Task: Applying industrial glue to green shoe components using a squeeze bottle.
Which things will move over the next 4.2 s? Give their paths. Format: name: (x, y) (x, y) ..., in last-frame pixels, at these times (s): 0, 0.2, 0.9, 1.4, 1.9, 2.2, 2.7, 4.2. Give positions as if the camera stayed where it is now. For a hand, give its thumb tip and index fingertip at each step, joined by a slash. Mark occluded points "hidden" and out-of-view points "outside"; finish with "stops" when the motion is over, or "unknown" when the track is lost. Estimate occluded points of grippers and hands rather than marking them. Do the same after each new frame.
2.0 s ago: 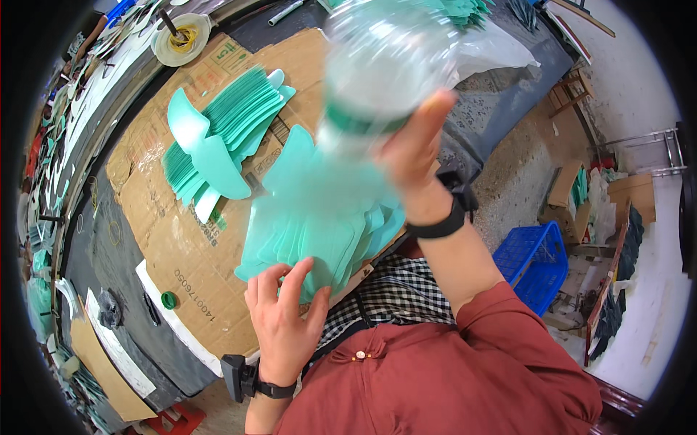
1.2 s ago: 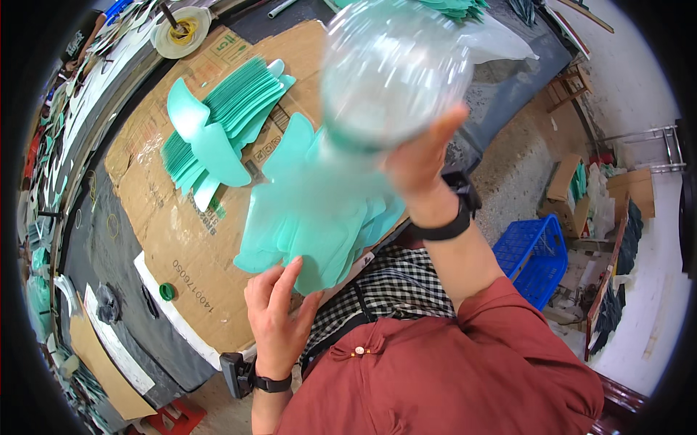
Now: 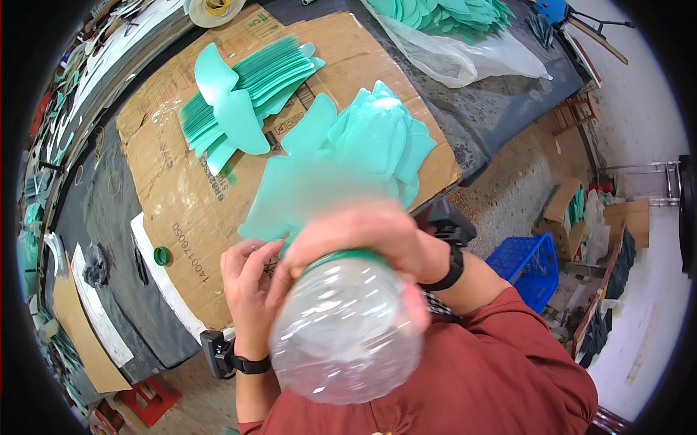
clear plastic glue bottle with green label: (346, 310) (432, 125) (467, 52) (381, 52) (364, 341) (461, 90) (467, 132) (348, 85)
left hand: (283, 265)/(273, 249) (274, 266)/(266, 251) (309, 275)/(302, 260) (305, 276)/(299, 261) (286, 270)/(281, 251) (304, 282)/(305, 262) (302, 281)/(304, 258) (311, 285)/(312, 263)
right hand: (395, 323)/(313, 230) (385, 247)/(336, 142) (527, 65)/(477, 24) (451, 36)/(384, 6) (427, 363)/(318, 279) (497, 115)/(441, 62) (494, 154)/(414, 86) (395, 126)/(354, 64)

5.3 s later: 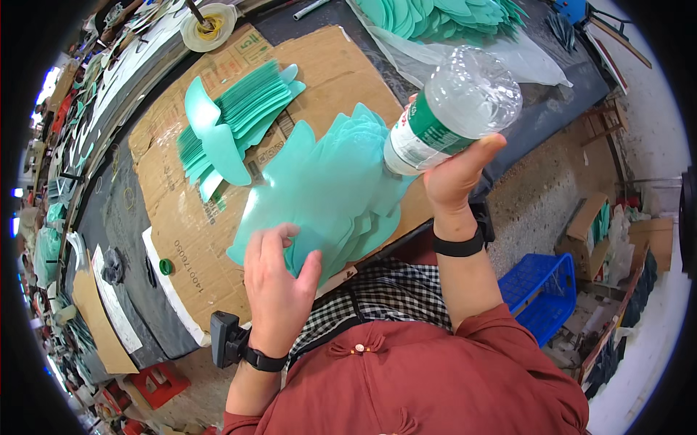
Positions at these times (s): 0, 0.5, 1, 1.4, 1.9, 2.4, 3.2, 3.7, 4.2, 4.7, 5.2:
clear plastic glue bottle with green label: (449, 114) (449, 116) (474, 120) (435, 168) (408, 214) (404, 219) (480, 183) (366, 75) (365, 32) (316, 63) (333, 192)
green wing-shaped shoe piece: (332, 198) (357, 210) (344, 201) (350, 199) (341, 194) (342, 193) (331, 203) stops
left hand: (312, 258)/(293, 233) (349, 267)/(346, 246) (332, 268)/(347, 235) (334, 192)/(331, 158) (342, 136)/(346, 119) (351, 131)/(351, 116) (303, 266)/(333, 258) (302, 280)/(324, 262) (312, 283)/(329, 267) (308, 281)/(319, 268) (273, 287)/(278, 279)
right hand: (512, 138)/(447, 84) (507, 138)/(452, 80) (539, 139)/(474, 84) (491, 130)/(429, 116) (445, 160)/(386, 173) (440, 166)/(382, 177) (532, 161)/(470, 123) (403, 67)/(358, 50) (409, 9)/(355, 14) (337, 55)/(322, 31) (370, 236)/(291, 179)

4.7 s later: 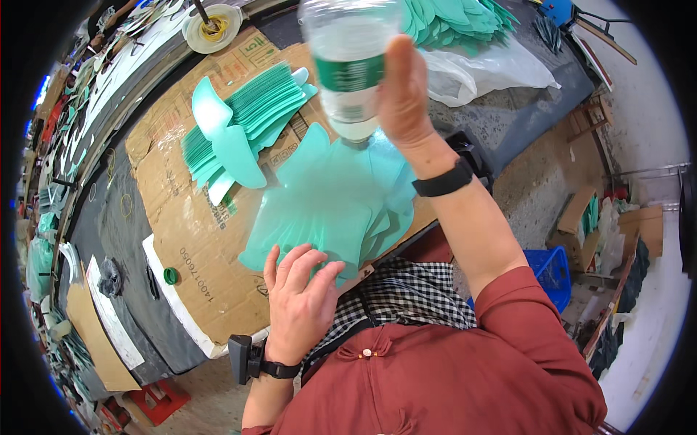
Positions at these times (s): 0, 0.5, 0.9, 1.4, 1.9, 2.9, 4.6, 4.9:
clear plastic glue bottle with green label: (351, 65) (372, 187) (430, 152) (424, 326) (383, 355) (381, 66) (476, 91) (497, 99)
green wing-shaped shoe piece: (224, 134) (224, 134) (224, 134) (224, 134) (224, 134) (224, 134) (232, 155) (327, 220)
left hand: (324, 283)/(337, 269) (288, 291)/(294, 282) (305, 313)/(306, 302) (327, 316)/(332, 290) (314, 312)/(323, 286) (296, 305)/(303, 286) (226, 200)/(229, 198) (299, 268)/(300, 270)
right hand: (380, 59)/(351, 35) (414, 225)/(321, 177) (474, 165)/(399, 109) (441, 326)/(374, 283) (345, 316)/(319, 287) (415, 68)/(377, 42) (533, 101)/(487, 64) (566, 132)/(500, 56)

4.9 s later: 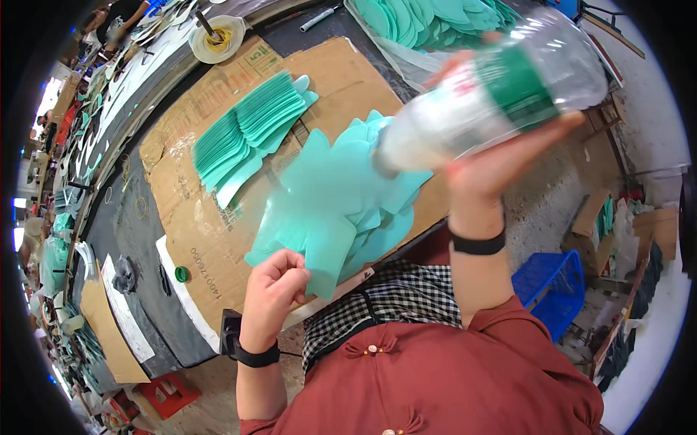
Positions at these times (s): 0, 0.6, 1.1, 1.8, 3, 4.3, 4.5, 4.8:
clear plastic glue bottle with green label: (490, 98) (229, 169) (302, 171) (295, 192) (372, 75) (404, 66) (415, 123) (327, 363)
left hand: (301, 269)/(302, 271) (306, 274)/(305, 276) (307, 275)/(308, 273) (314, 304)/(321, 294) stops
right hand: (565, 129)/(491, 53) (254, 154)/(261, 114) (339, 165)/(319, 117) (313, 224)/(292, 154) (428, 67)/(378, 37) (444, 64)/(402, 34) (458, 137)/(397, 89) (375, 393)/(285, 307)

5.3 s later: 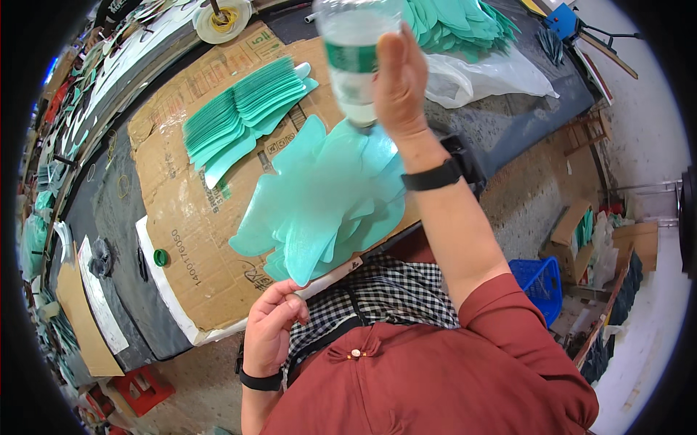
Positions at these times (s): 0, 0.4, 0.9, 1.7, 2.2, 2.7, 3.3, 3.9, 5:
clear plastic glue bottle with green label: (357, 52) (392, 74) (493, 117) (333, 82) (408, 81) (409, 123) (440, 173) (322, 145) (453, 141)
green wing-shaped shoe piece: (325, 201) (326, 207) (292, 158) (329, 189) stops
left hand: (293, 302)/(300, 285) (284, 291)/(291, 286) (283, 281)/(278, 273) (304, 277)/(309, 265) (286, 265)/(293, 247) (293, 269)/(292, 248) (281, 271)/(278, 257) (274, 274)/(278, 252) (269, 271)/(277, 259)
right hand: (385, 44)/(371, 25) (452, 70)/(400, 38) (550, 131)/(513, 88) (388, 82)/(338, 59) (457, 111)/(405, 51) (432, 167)/(380, 89) (445, 136)/(402, 102) (356, 244)/(284, 136) (483, 166)/(443, 104)

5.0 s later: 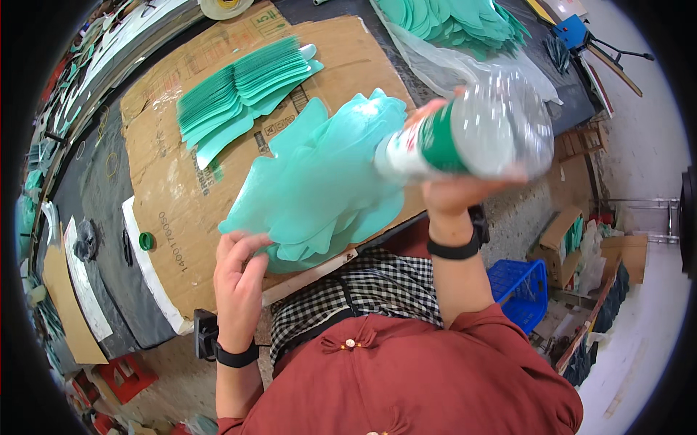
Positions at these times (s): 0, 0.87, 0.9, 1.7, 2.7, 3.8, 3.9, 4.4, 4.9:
clear plastic glue bottle with green label: (463, 136) (432, 74) (441, 72) (225, 334) (467, 122) (467, 114) (467, 113) (460, 108) (476, 132)
green wing-shaped shoe piece: hidden hidden hidden hidden hidden hidden hidden (209, 102) (286, 175)
left hand: (259, 259)/(269, 246) (255, 263)/(264, 246) (255, 262)/(264, 245) (206, 262)/(205, 243) (228, 150)/(211, 131) (230, 146)/(216, 129) (233, 147)/(218, 130) (174, 162)/(183, 159) (244, 222)/(255, 209)
right hand: (494, 164)/(453, 98) (480, 96)/(422, 49) (489, 92)/(441, 49) (297, 383)/(215, 264) (520, 148)/(473, 96) (517, 121)/(474, 88) (517, 123)/(474, 89) (492, 115)/(464, 85) (447, 165)/(467, 106)

